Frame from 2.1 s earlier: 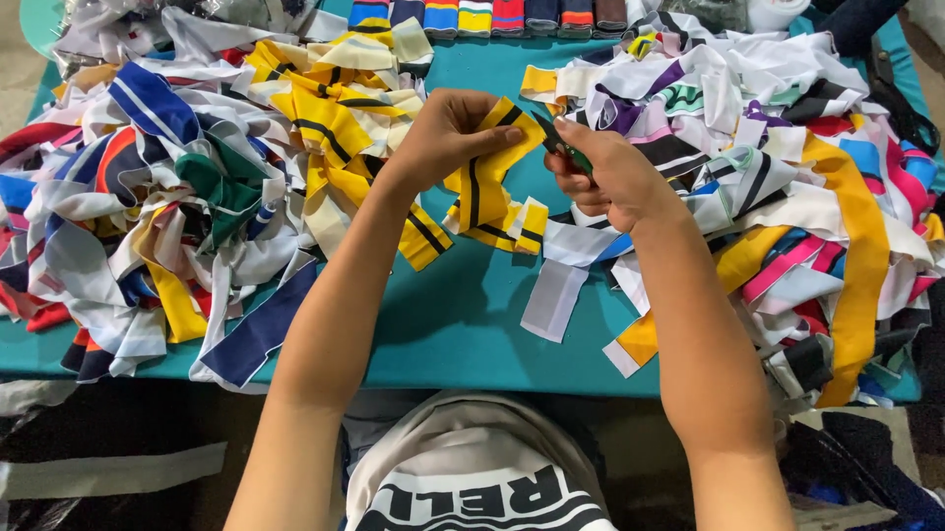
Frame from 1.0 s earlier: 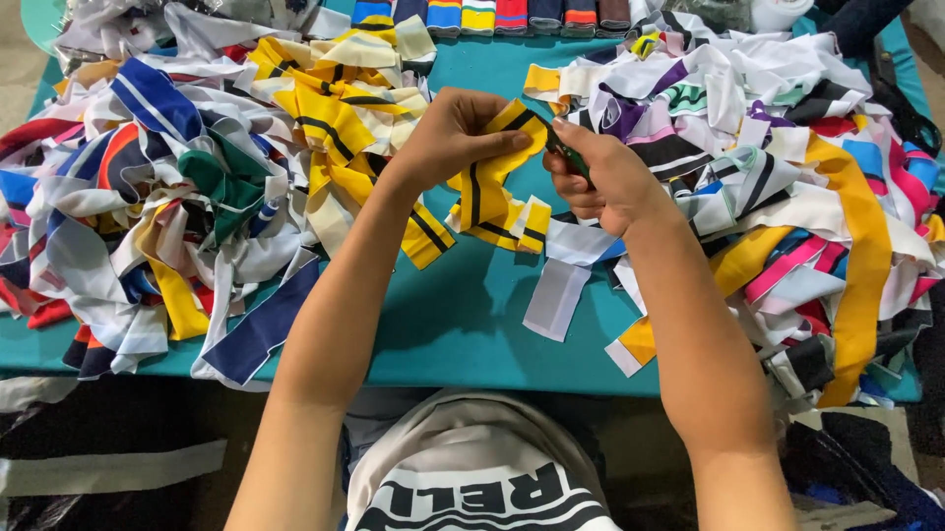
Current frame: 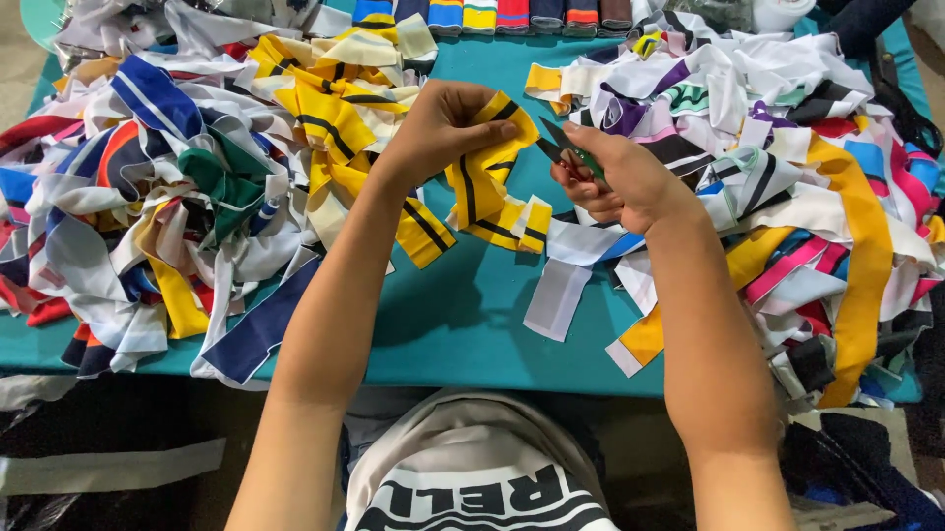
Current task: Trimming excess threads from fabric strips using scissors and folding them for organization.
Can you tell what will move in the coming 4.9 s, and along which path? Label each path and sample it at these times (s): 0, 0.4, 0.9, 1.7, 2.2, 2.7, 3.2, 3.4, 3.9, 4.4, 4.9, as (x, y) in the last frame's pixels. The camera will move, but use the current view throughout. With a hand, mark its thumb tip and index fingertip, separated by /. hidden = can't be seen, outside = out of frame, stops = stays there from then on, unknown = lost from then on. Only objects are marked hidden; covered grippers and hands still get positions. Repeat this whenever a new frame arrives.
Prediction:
yellow fabric strip with black stripe: (481, 171) (478, 168) (480, 169) (490, 182) (490, 182) (486, 177) (488, 169) (486, 166) (483, 170) (498, 161) (576, 149)
green and red thread snips: (570, 152) (572, 150) (571, 149) (560, 139) (558, 144) (568, 116) (566, 103) (554, 114) (574, 115) (595, 117) (595, 117)
left hand: (515, 130)/(523, 119) (509, 120)/(515, 110) (511, 122)/(519, 108) (534, 156)/(534, 153) (530, 155)/(531, 147) (509, 126)/(498, 138) (495, 102)/(478, 131) (493, 102)/(478, 132) (485, 100)/(481, 139) (506, 114)/(525, 119) (485, 208)/(522, 167)
right hand: (566, 122)/(564, 181) (573, 120)/(570, 182) (570, 123)/(565, 183) (559, 114)/(552, 169) (558, 113)/(556, 159) (567, 132)/(558, 129) (563, 134)/(587, 95) (564, 125)/(587, 77) (596, 127)/(598, 135) (499, 158)/(499, 145) (698, 95)/(691, 90)

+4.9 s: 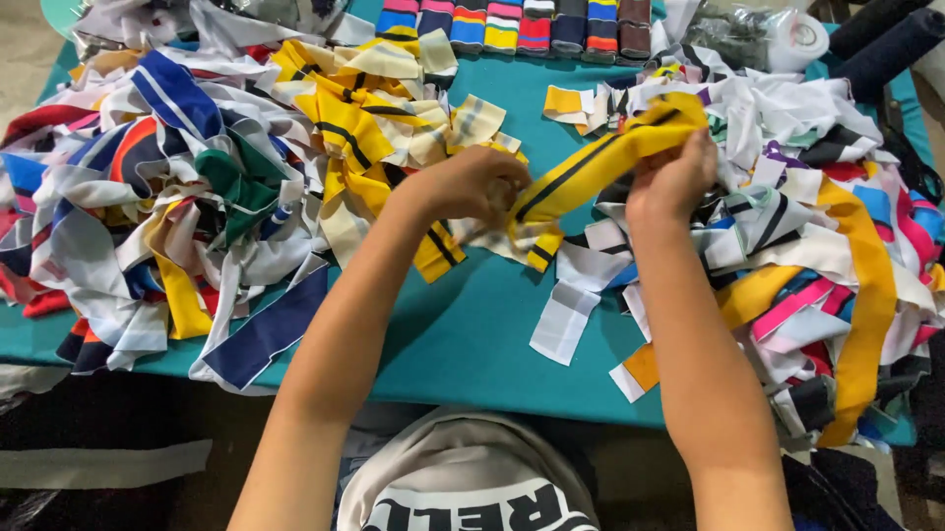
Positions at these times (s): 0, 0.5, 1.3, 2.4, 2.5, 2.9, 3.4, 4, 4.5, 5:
yellow fabric strip with black stripe: (583, 170) (550, 143) (548, 174) (548, 171) (545, 173) (522, 174) (524, 181) (564, 195) (528, 190) (532, 178)
bunch of yellow and cream striped strips: (369, 148) (365, 128) (363, 148) (371, 154) stops
left hand: (490, 223)/(529, 185) (506, 173)/(494, 111) (508, 203)/(489, 128) (533, 202)/(528, 205) (530, 200)/(525, 204) (507, 158)/(510, 165) (520, 173)/(518, 154) (505, 196)/(526, 199) (526, 169)/(521, 168) (542, 160)/(535, 161)
right hand: (706, 124)/(698, 119) (600, 107)/(587, 108) (600, 121)/(588, 124) (553, 151)/(540, 141) (548, 151)/(538, 141) (527, 160)/(537, 190) (542, 163)/(533, 171) (640, 121)/(633, 122) (541, 150)/(538, 146) (558, 137)/(554, 144)

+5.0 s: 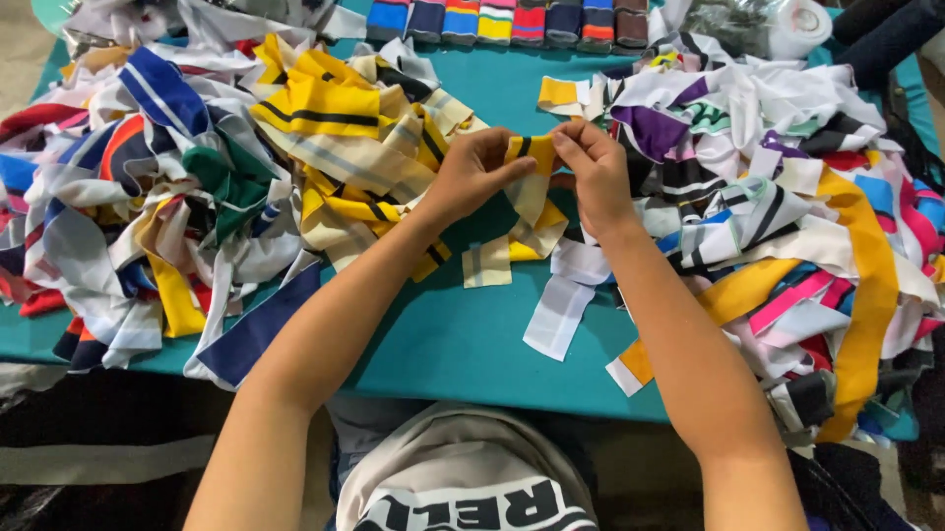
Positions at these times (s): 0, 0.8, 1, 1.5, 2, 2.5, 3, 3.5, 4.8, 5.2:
left hand: (539, 159)/(532, 160) (536, 160)/(532, 165) (529, 156)/(527, 155) (516, 155)/(521, 147) (521, 149)/(532, 148) (531, 165)/(532, 130) (528, 167)/(536, 152) (532, 162)/(537, 150) (517, 159)/(527, 136) (531, 169)/(536, 149)
right hand: (556, 136)/(551, 143) (541, 144)/(540, 157) (535, 150)/(534, 155) (543, 153)/(539, 144) (558, 162)/(537, 157) (538, 154)/(533, 161) (547, 148)/(531, 130) (548, 148)/(540, 152) (549, 151)/(540, 148) (547, 145)/(543, 159)

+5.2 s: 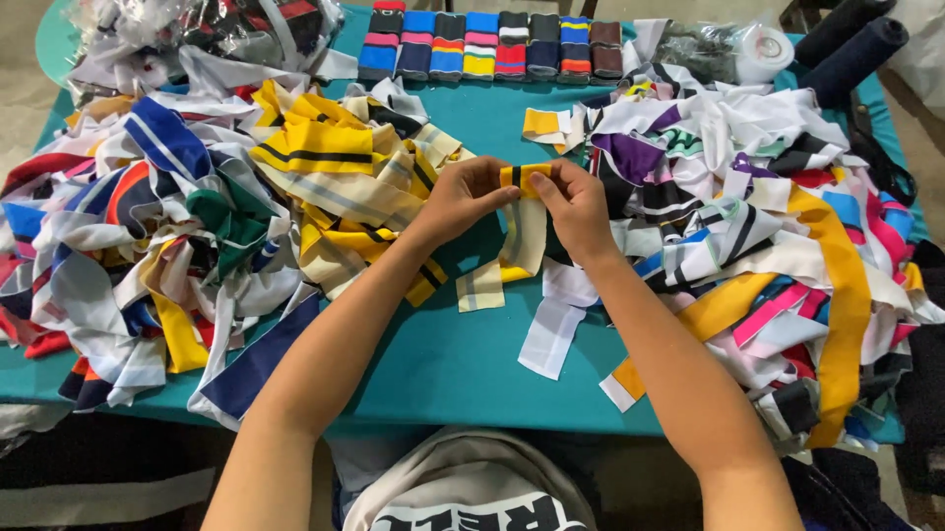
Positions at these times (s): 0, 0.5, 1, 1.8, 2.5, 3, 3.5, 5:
left hand: (518, 193)/(522, 174) (514, 193)/(519, 177) (522, 193)/(522, 177) (507, 180)/(514, 173) (503, 183)/(512, 166) (509, 173)/(514, 171) (516, 184)/(512, 178) (527, 198)/(522, 151)

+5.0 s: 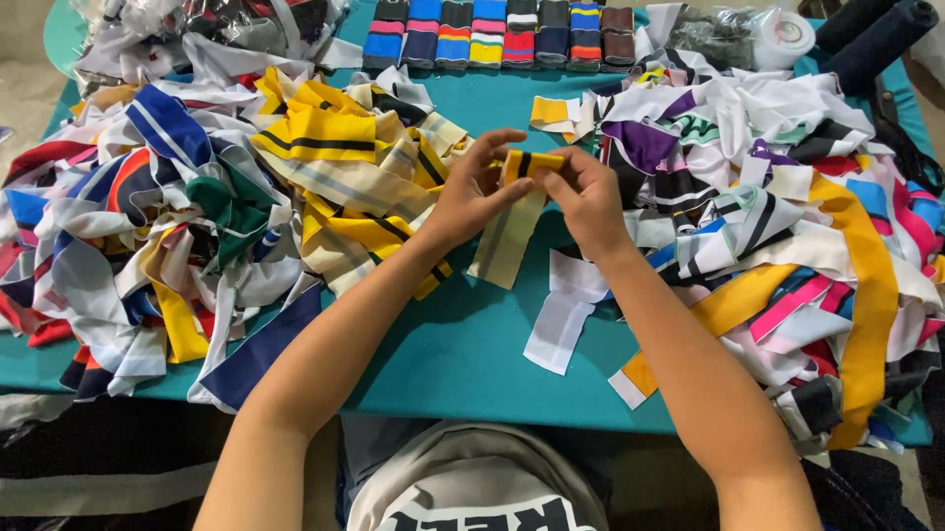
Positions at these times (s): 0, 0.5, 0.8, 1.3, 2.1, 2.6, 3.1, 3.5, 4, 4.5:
yellow fabric strip with black stripe: (526, 177) (551, 165) (523, 177) (524, 169) (515, 177) (517, 174) (527, 165) (526, 160) (517, 179) (520, 169)
left hand: (533, 189)/(528, 140) (535, 200)/(536, 167) (528, 188)/(525, 175) (521, 179)/(523, 162) (510, 172)/(512, 145) (517, 177)/(517, 140) (518, 176)/(514, 141) (508, 171)/(517, 150) (509, 167)/(516, 148) (521, 180)/(514, 128)
right hand: (540, 167)/(536, 167) (568, 152)/(563, 149) (537, 172)/(533, 170) (531, 176)/(534, 164) (565, 157)/(548, 136) (532, 175)/(527, 165) (543, 164)/(535, 161) (547, 167)/(537, 155) (550, 168)/(531, 155) (526, 176)/(525, 165)

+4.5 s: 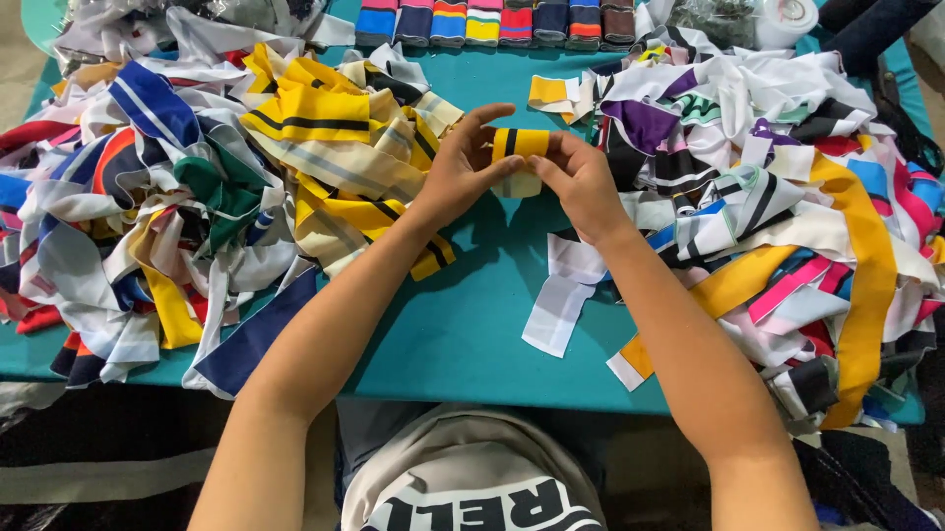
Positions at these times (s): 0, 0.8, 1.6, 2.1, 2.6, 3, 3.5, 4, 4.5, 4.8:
yellow fabric strip with black stripe: (520, 148) (518, 161) (525, 152) (530, 129) (530, 62) (513, 7) (512, 20) stops
left hand: (521, 159)/(514, 104) (499, 138)/(518, 133) (517, 152)/(521, 134) (527, 131)/(530, 124) (527, 142)/(530, 128) (541, 166)/(542, 152) stops
right hand: (526, 155)/(525, 143) (550, 149)/(529, 142) (528, 154)/(526, 151) (535, 130)/(534, 126) (530, 47)/(530, 57) outside/(517, 1) (520, 11)/(524, 5) (512, 3)/outside (524, 11)/(517, 3) (518, 28)/(519, 16)

